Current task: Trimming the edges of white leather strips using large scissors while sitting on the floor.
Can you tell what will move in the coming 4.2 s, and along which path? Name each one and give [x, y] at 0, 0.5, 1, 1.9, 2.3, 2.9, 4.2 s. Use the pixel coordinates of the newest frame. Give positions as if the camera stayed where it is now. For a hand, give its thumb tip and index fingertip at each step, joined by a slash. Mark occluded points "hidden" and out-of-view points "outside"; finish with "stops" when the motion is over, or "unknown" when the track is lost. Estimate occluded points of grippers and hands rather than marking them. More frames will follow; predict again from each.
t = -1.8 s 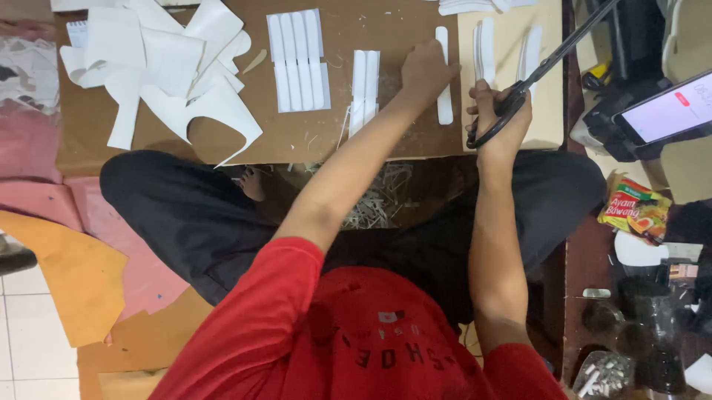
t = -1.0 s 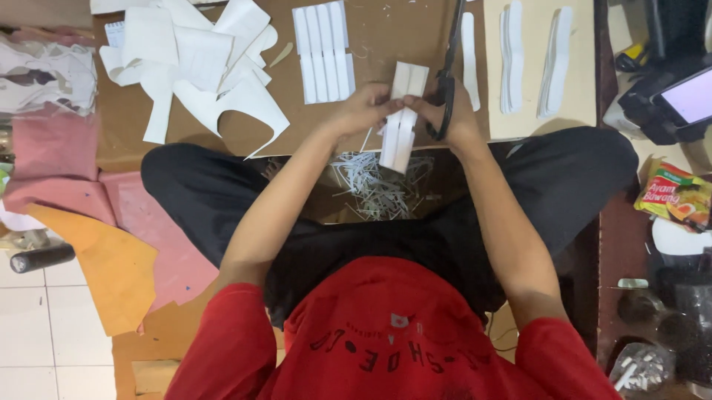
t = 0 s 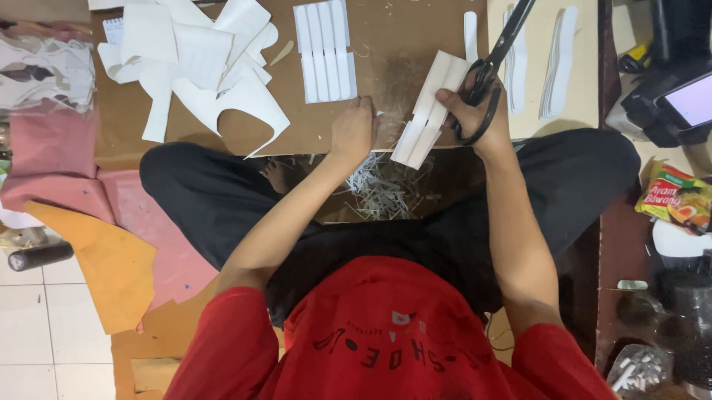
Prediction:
large black scissors: [491, 64] [554, 50] [525, 74] [452, 78] [417, 103] [400, 115] [398, 117]
white leather piece with marked strips: [429, 109] [463, 88] [433, 73] [392, 59] [368, 24] [367, 35] [359, 36]
left hand: [376, 117]/[367, 110] [403, 146]/[399, 125] [399, 117]/[402, 96] [396, 95]/[403, 64] [375, 64]/[376, 19] [375, 72]/[374, 24] [368, 63]/[356, 9]
right hand: [442, 94]/[470, 94] [489, 69]/[511, 79] [454, 83]/[477, 65] [407, 111]/[427, 102] [416, 124]/[397, 128] [407, 144]/[393, 155] [403, 145]/[401, 165]

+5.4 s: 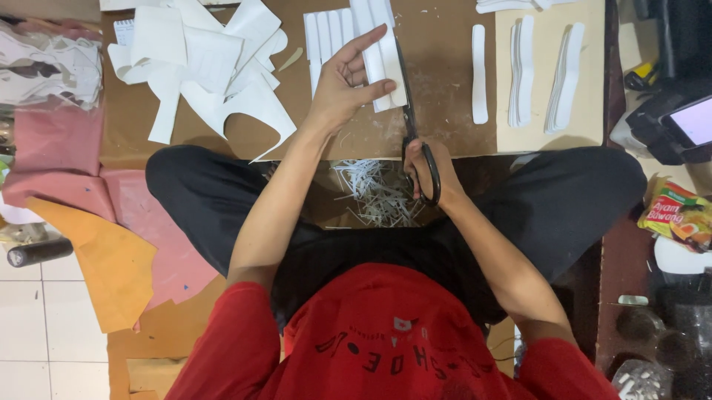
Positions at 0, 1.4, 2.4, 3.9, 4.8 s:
large black scissors: [411, 122] [425, 117] [414, 127] [414, 131] [409, 118]
white leather piece with marked strips: [379, 50] [371, 69] [386, 75] [390, 106] [380, 113]
left hand: [394, 93]/[384, 32] [370, 76]/[368, 48] [393, 90]/[389, 47] [398, 100]/[391, 47] [390, 86]/[397, 84]
right hand: [414, 139]/[410, 170] [419, 141]/[408, 141] [405, 140]/[394, 143] [407, 137]/[399, 157] [422, 143]/[391, 149]

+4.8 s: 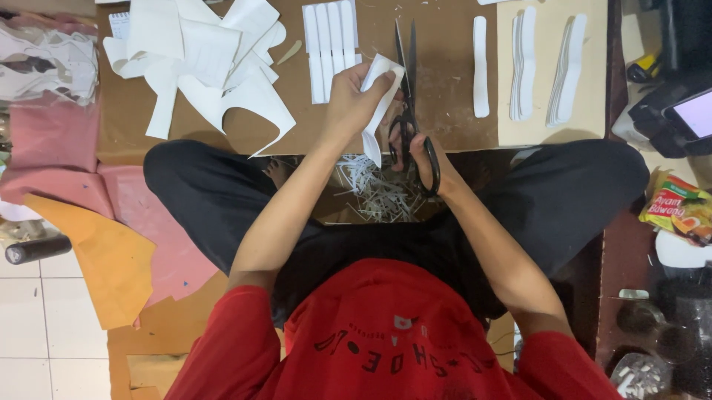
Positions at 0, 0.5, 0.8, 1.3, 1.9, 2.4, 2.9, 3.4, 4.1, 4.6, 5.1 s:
large black scissors: [408, 111] [407, 112] [409, 115] [403, 118] [400, 130] [419, 116] [460, 85] [462, 85] [432, 99] [410, 108] [409, 109]
white leather piece with marked strips: [378, 106] [378, 106] [378, 108] [354, 103] [341, 101] [365, 73] [414, 40] [419, 38] [418, 35] [369, 45] [355, 49]
left hand: [388, 78]/[396, 76] [387, 79]/[393, 75] [388, 80]/[393, 76] [375, 86]/[380, 85] [370, 99]/[368, 92] [358, 40]/[361, 34] [401, 108]/[399, 82] [386, 126]/[391, 124] [400, 70]/[399, 62] [391, 62]/[380, 33] [399, 69]/[392, 40]
right hand: [421, 137]/[390, 143] [419, 137]/[397, 152] [425, 139]/[397, 155] [418, 145]/[405, 161] [411, 152]/[417, 172] [453, 133]/[422, 160] [501, 104]/[442, 132] [503, 103]/[445, 131] [455, 120]/[418, 136] [415, 141]/[397, 148] [414, 137]/[396, 148]

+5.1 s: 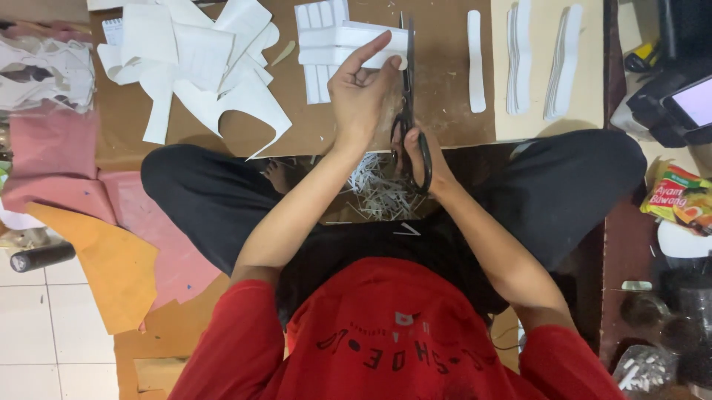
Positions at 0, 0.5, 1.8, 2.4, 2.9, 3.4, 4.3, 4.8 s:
white leather piece with marked strips: [352, 47] [370, 36] [397, 38] [394, 37] [400, 37] [396, 35] [398, 48] [396, 51]
left hand: [396, 66]/[389, 37] [403, 72]/[390, 22] [394, 78]/[383, 17] [382, 78]/[379, 16] [393, 71]/[383, 14] [391, 74]/[381, 10] [390, 72]/[382, 14] [384, 67]/[373, 10]
right hand: [412, 133]/[394, 145] [422, 132]/[402, 143] [414, 138]/[401, 155] [404, 139]/[402, 158] [410, 139]/[397, 152] [402, 136]/[399, 158] [403, 136]/[395, 152] [400, 139]/[397, 162]

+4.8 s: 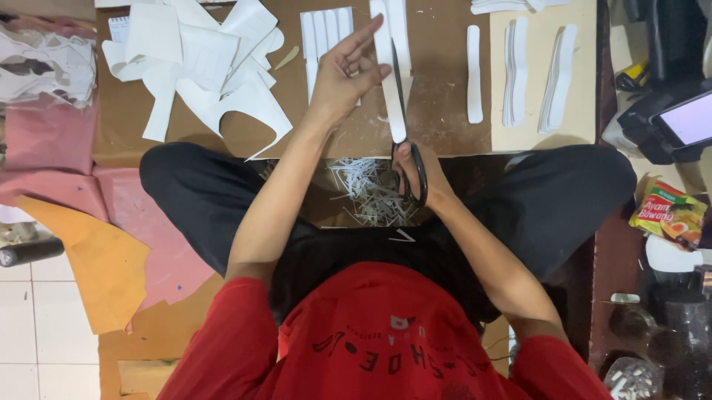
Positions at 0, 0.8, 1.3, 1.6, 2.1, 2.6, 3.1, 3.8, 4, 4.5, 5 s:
large black scissors: [404, 120] [407, 120] [410, 117] [414, 116] [405, 115] [407, 113] [410, 110] stops
white leather piece with marked strips: [400, 61] [406, 69] [413, 76] [421, 85] [411, 91] [407, 106] stops
rounded white leather strip: hidden hidden hidden hidden [388, 113] [374, 112] [363, 106] [360, 113] [363, 119] [358, 119] [355, 118]
left hand: [389, 76]/[380, 21] [388, 79]/[386, 27] [396, 88]/[390, 31] [403, 97]/[402, 40] [396, 70]/[397, 78] [393, 62]/[400, 73] [397, 64]/[401, 77] [401, 69]/[401, 80] [405, 72]/[408, 78] [401, 72]/[403, 77] [403, 75]/[401, 82]
right hand: [402, 146]/[398, 169] [405, 142]/[398, 164] [408, 135]/[402, 157] [412, 130]/[402, 146] [408, 132]/[394, 153] [415, 134]/[398, 151] [415, 131]/[405, 148] [421, 129]/[409, 145] [424, 131]/[406, 143] [429, 133]/[410, 148] [433, 134]/[406, 146]

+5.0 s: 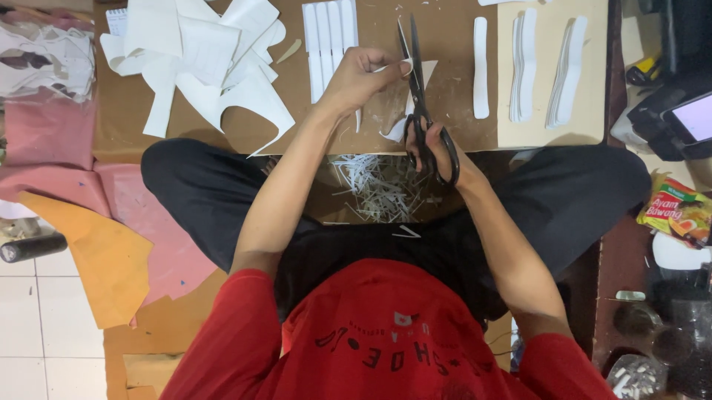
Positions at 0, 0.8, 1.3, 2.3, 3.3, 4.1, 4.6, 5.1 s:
large black scissors: [419, 104] [417, 106] [420, 118] [570, 81] [530, 77] [561, 50] [471, 76] [423, 117]
white leather piece with marked strips: [411, 102] [411, 102] [411, 102] hidden [429, 97] [446, 93] [409, 76] [388, 28]
rounded white leather strip: [359, 111] [352, 109] [340, 110] [487, 74] stops
left hand: [408, 69]/[405, 75] [397, 76]/[387, 85] [388, 91]/[381, 96] [477, 69]/[470, 69] [442, 86]/[418, 72] [422, 143]/[423, 139] [401, 76]/[389, 60] [388, 60]/[381, 23]
right hand: [438, 128]/[410, 141] [445, 128]/[413, 150] [446, 141]/[434, 162] [527, 79]/[541, 96] [494, 83]/[506, 96] [508, 81]/[522, 76] [420, 116]/[441, 107] [424, 134]/[408, 148]

